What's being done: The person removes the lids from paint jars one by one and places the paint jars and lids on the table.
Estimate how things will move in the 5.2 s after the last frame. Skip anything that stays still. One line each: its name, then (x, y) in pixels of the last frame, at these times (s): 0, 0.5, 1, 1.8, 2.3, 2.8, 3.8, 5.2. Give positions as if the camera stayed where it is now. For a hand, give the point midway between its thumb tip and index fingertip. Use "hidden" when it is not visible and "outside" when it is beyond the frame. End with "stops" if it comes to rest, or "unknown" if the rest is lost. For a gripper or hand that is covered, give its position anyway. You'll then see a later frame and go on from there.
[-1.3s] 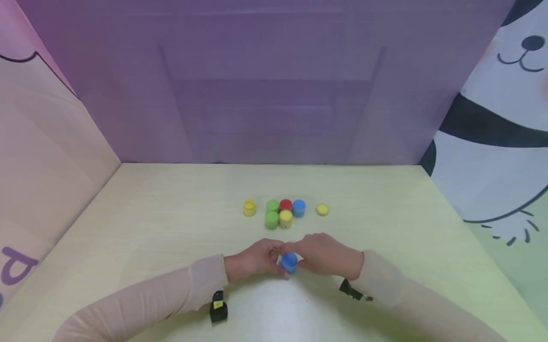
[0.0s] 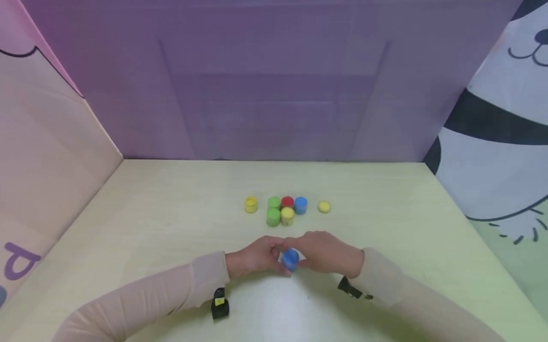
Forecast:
blue paint jar: (290, 263) (290, 260) (291, 263) (290, 260) (290, 259) (290, 261) (269, 240) (236, 213)
blue jar lid: (291, 256) (291, 255) (292, 256) (291, 254) (292, 254) (300, 247) (320, 224) (343, 210)
left hand: (296, 262) (291, 262) (295, 263) (292, 264) (293, 264) (293, 264) (273, 242) (239, 216)
right hand: (291, 257) (291, 261) (290, 259) (291, 261) (294, 258) (303, 252) (321, 226) (344, 212)

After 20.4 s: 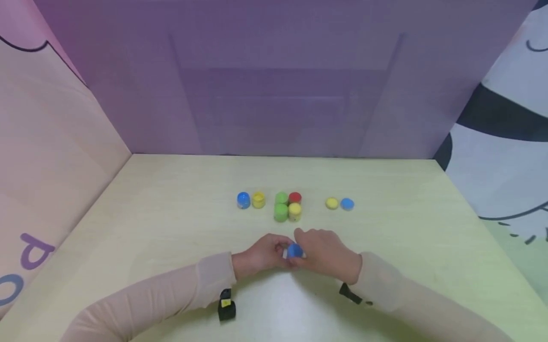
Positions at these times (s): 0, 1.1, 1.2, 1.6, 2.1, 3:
blue paint jar: (294, 255) (290, 250) (288, 247) (276, 235) (263, 222) (259, 215)
blue jar lid: (295, 250) (316, 228) (319, 226) (329, 221) (332, 217) hidden
left hand: (300, 258) (296, 251) (294, 249) (281, 238) (267, 224) (262, 215)
right hand: (297, 254) (318, 233) (321, 230) (330, 221) (332, 216) (307, 213)

